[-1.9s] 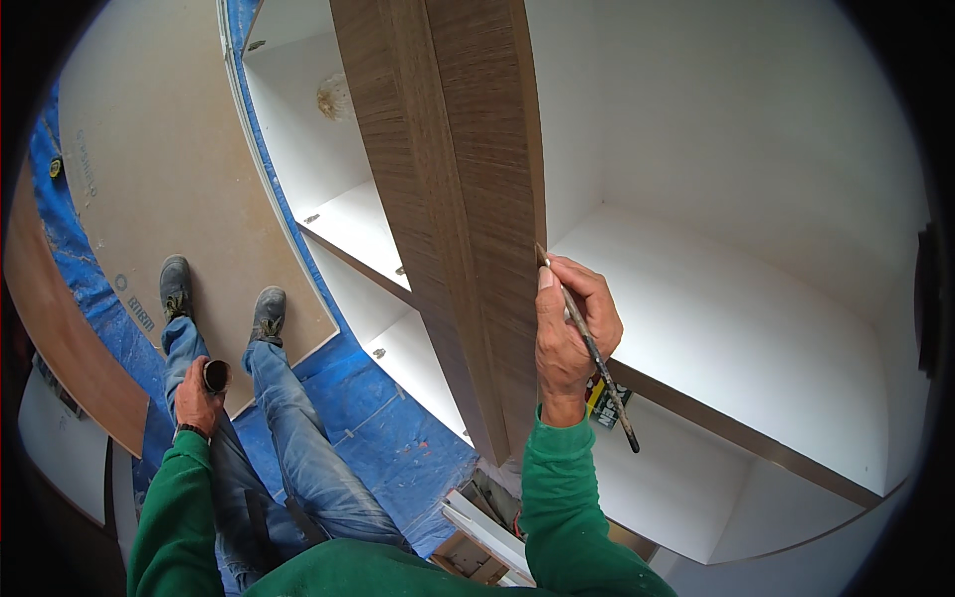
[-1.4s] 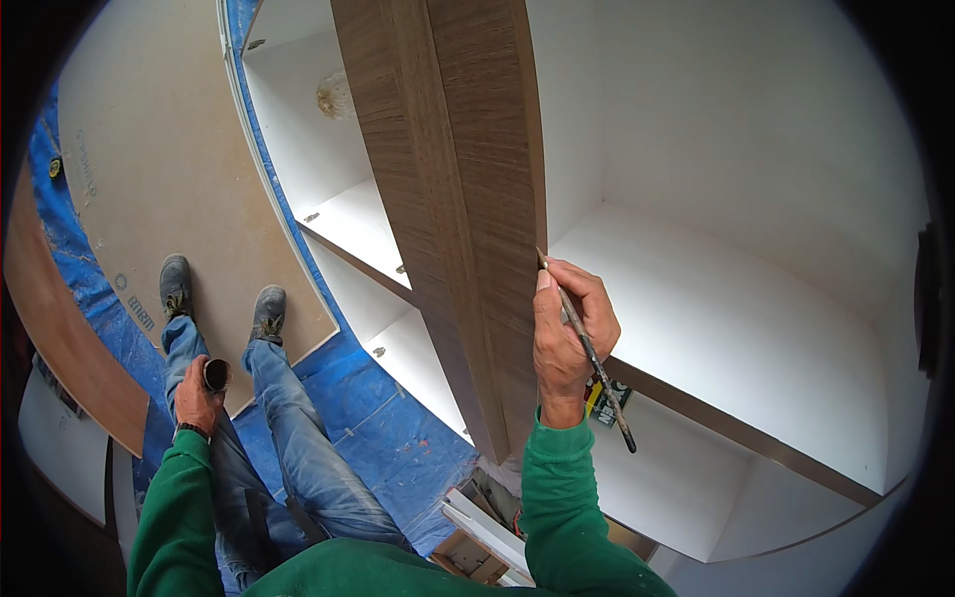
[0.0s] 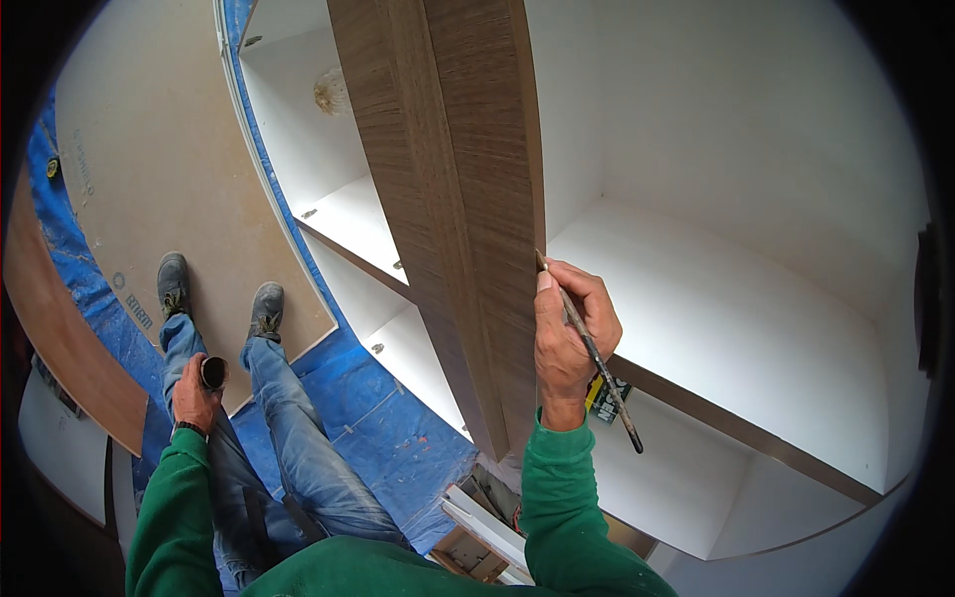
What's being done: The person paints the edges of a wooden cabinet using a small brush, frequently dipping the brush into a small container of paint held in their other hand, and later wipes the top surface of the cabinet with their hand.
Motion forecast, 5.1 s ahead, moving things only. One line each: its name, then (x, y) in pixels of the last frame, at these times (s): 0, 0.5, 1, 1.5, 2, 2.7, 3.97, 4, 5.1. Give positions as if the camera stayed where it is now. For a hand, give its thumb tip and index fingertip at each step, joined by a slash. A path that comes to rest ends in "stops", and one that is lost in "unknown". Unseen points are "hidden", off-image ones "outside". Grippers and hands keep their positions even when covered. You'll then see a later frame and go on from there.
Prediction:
thin paintbrush: (592, 351) (593, 353) (607, 345) (614, 345) (615, 306) (621, 345) (552, 543) (561, 543) (605, 569)
small open metal paint container: (210, 372) (212, 373) (212, 373) (212, 374) (212, 375) (210, 374) (368, 423) (396, 443) (582, 546)
left hand: (215, 387)/(201, 355) (215, 388)/(201, 356) (216, 388)/(202, 357) (217, 389)/(202, 358) (216, 391)/(202, 359) (213, 387)/(199, 356) (379, 435)/(391, 381) (402, 452)/(419, 405) (553, 549)/(629, 526)
right hand: (545, 279)/(554, 270) (545, 282)/(552, 274) (553, 282)/(555, 273) (555, 280)/(557, 273) (552, 248)/(556, 241) (555, 286)/(557, 282) (524, 540)/(538, 530) (537, 541)/(551, 530) (603, 575)/(611, 568)

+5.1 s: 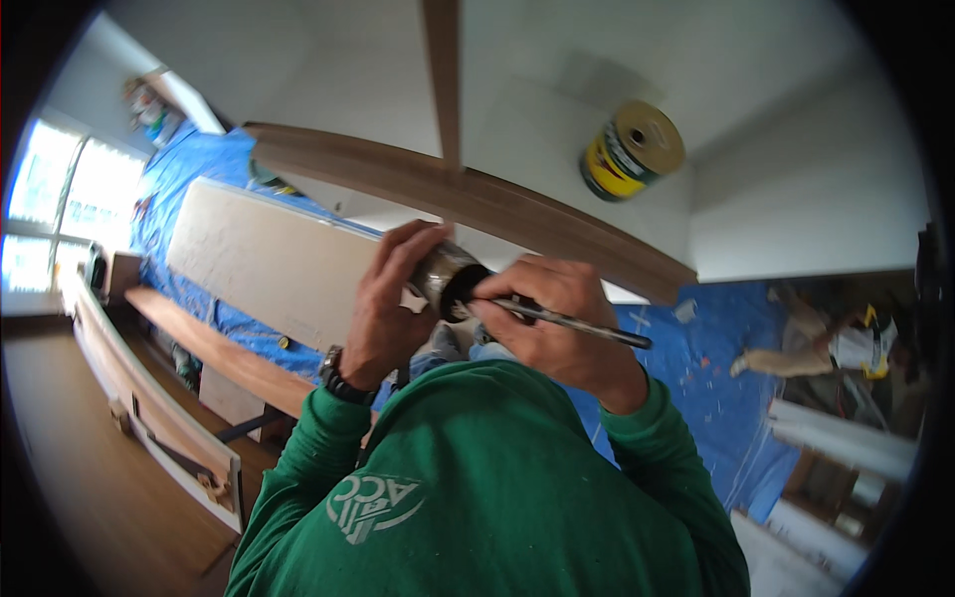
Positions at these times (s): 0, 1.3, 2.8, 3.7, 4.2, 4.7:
thin paintbrush: (558, 318) (610, 218) (522, 162) stops
small open metal paint container: (449, 279) (420, 310) (497, 357) stops
left hand: (436, 296)/(443, 229) (445, 313)/(413, 291) (503, 369)/(485, 353) stops
right hand: (485, 308)/(490, 294) (598, 211)/(582, 213) (488, 168)/(489, 164) stops

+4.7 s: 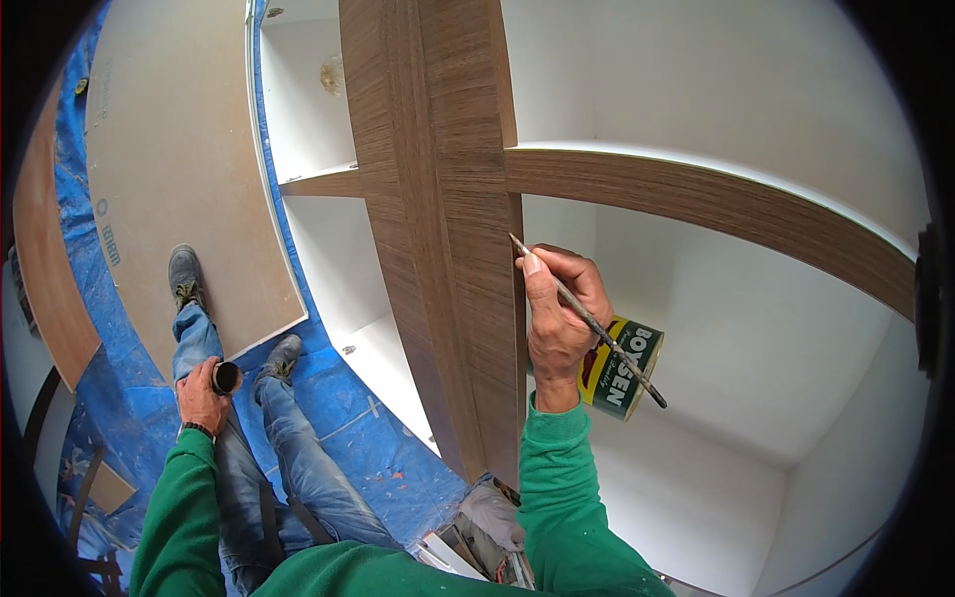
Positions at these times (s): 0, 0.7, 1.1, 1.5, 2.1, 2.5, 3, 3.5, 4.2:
thin paintbrush: (589, 319) (591, 334) (591, 342) (588, 350) (590, 355) (590, 355) (588, 357) (585, 361) (586, 378)
right hand: (529, 261)/(535, 256) (536, 281)/(542, 276) (532, 289)/(537, 283) (534, 297)/(540, 291) (535, 306)/(541, 299) (530, 303)/(538, 296) (529, 307)/(537, 298) (529, 310)/(536, 304) (531, 332)/(538, 325)

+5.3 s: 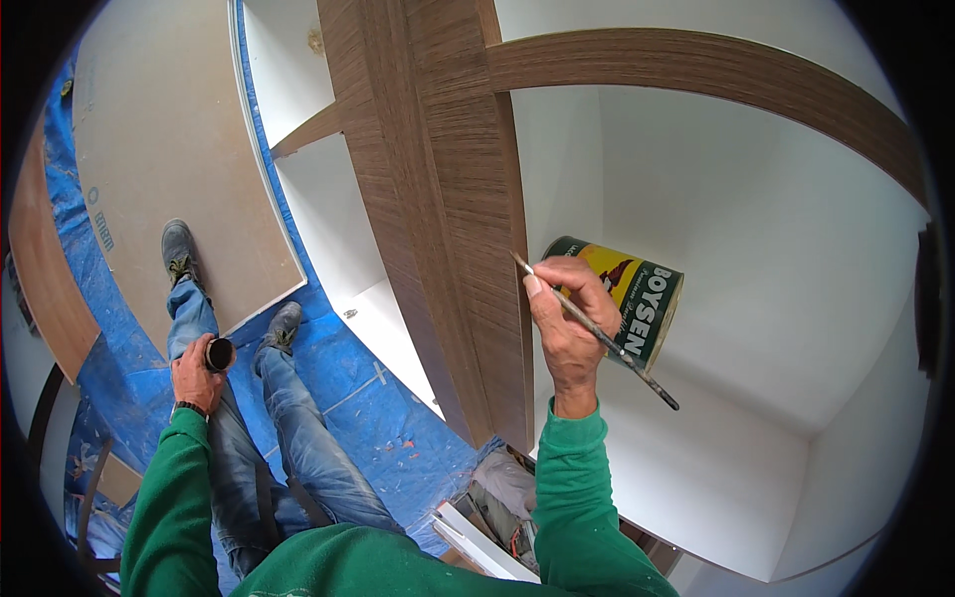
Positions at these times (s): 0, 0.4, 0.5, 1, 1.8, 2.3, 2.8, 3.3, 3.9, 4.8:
thin paintbrush: (597, 330) (590, 334) (592, 339) (591, 348) (595, 380) (595, 387) (591, 393) (581, 434) (566, 540) outside
small open metal paint container: (218, 355) (218, 355) (218, 355) (218, 356) (218, 358) (218, 357) (218, 356) (214, 358) (365, 474) (378, 565)
left hand: (218, 374)/(209, 337) (218, 374)/(210, 337) (218, 375)/(209, 337) (220, 372)/(210, 339) (222, 374)/(210, 341) (222, 373)/(211, 340) (222, 370)/(211, 338) (223, 367)/(209, 339) (377, 475)/(365, 454) (359, 550)/(402, 570)
right hand: (533, 284)/(542, 275) (530, 286)/(539, 278) (531, 291)/(540, 284) (531, 302)/(540, 294) (538, 337)/(547, 333) (538, 345)/(548, 340) (538, 349)/(546, 344) (530, 402)/(545, 396) (520, 540)/(527, 537) outside

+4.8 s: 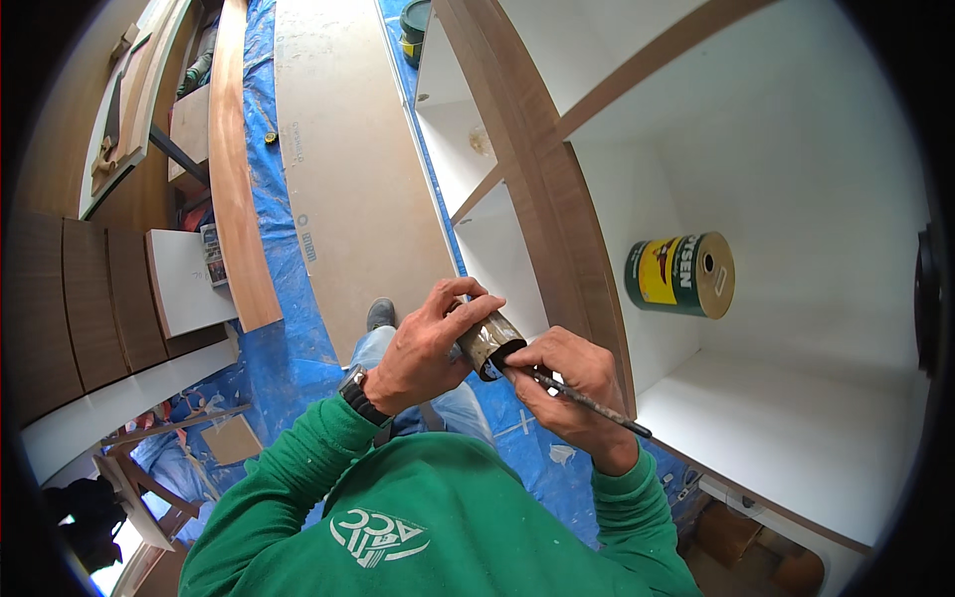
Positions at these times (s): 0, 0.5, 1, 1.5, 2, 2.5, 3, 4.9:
thin paintbrush: (575, 396) (571, 328) (663, 364) (666, 332) (662, 312) (661, 305) (663, 315) (664, 326)
small open metal paint container: (486, 339) (467, 305) (427, 364) (410, 393) stops
left hand: (477, 353)/(501, 303) (461, 320)/(474, 263) (440, 378)/(434, 344) (411, 408)/(410, 383) (406, 403)/(406, 378) stops
right hand: (515, 375)/(517, 360) (512, 328)/(520, 325) (639, 351)/(635, 345) (634, 309)/(637, 303) (629, 289)/(632, 286) (624, 281)/(628, 281) (627, 292)/(631, 292) (627, 301)/(631, 301)

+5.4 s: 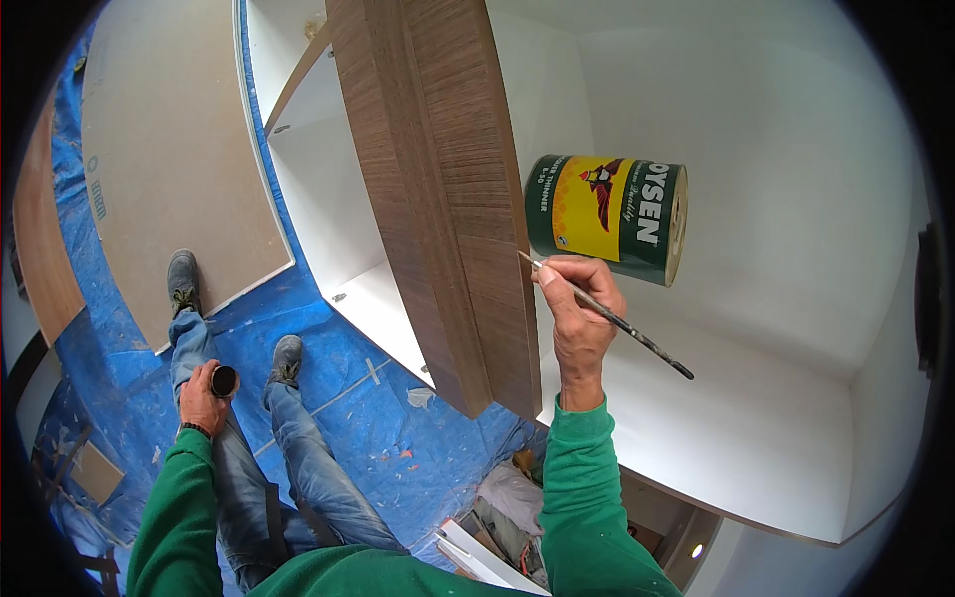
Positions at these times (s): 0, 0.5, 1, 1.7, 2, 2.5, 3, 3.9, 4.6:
thin paintbrush: (607, 313) (607, 325) (606, 337) (604, 352) (602, 355) (601, 367) (602, 381) (599, 388) (599, 405)
right hand: (545, 269)/(550, 268) (545, 285)/(550, 281) (544, 302)/(550, 299) (546, 312)/(552, 310) (545, 323)/(550, 321) (544, 332)/(550, 331) (545, 347)/(551, 344) (547, 352)/(552, 350) (547, 369)/(550, 368)

